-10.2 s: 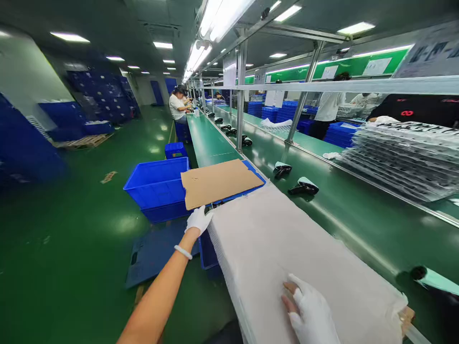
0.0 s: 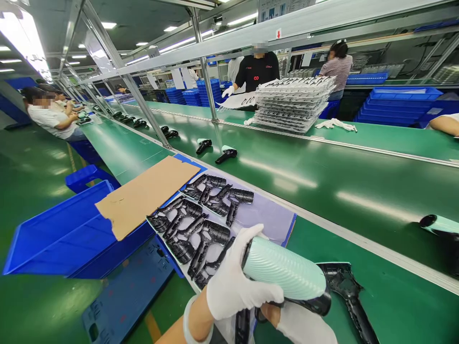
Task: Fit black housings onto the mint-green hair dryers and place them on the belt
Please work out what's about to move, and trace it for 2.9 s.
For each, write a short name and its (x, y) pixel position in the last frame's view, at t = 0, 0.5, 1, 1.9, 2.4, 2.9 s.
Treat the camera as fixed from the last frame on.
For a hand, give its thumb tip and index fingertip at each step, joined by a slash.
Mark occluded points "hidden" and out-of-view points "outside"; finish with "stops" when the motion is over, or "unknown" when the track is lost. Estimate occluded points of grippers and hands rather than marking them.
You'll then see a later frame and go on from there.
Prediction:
black and mint dryer housing half: (287, 281) (283, 270) (285, 270) (286, 269) (279, 287) (278, 298)
black and mint dryer housing half: (285, 260) (281, 250) (284, 250) (284, 249) (282, 267) (288, 279)
left hand: (284, 300)/(260, 227) (271, 267)/(256, 222) (256, 257)/(262, 227) (258, 261)/(256, 230) (278, 307)/(258, 237) (288, 328)/(265, 238)

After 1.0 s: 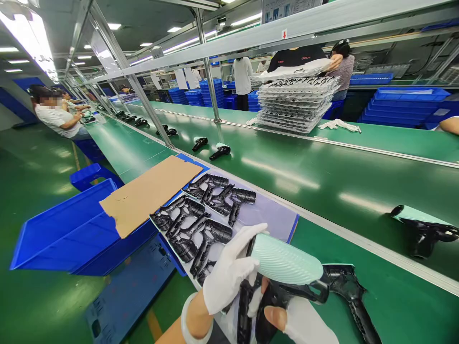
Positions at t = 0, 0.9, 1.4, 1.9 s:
black and mint dryer housing half: (288, 269) (290, 269) (282, 287) (281, 297)
black and mint dryer housing half: (287, 250) (288, 249) (286, 267) (292, 278)
left hand: (259, 256)/(265, 227) (261, 260)/(259, 230) (281, 306)/(261, 236) (292, 327)/(268, 238)

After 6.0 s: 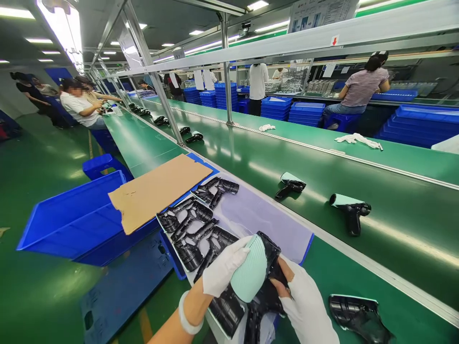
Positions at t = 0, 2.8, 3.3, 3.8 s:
black and mint dryer housing half: (268, 263) (284, 297) (289, 305) (281, 311)
black and mint dryer housing half: (248, 268) (288, 275) (295, 283) (293, 291)
left hand: (251, 245)/(263, 236) (279, 318)/(260, 241) (265, 277)/(266, 242) (282, 316)/(269, 247)

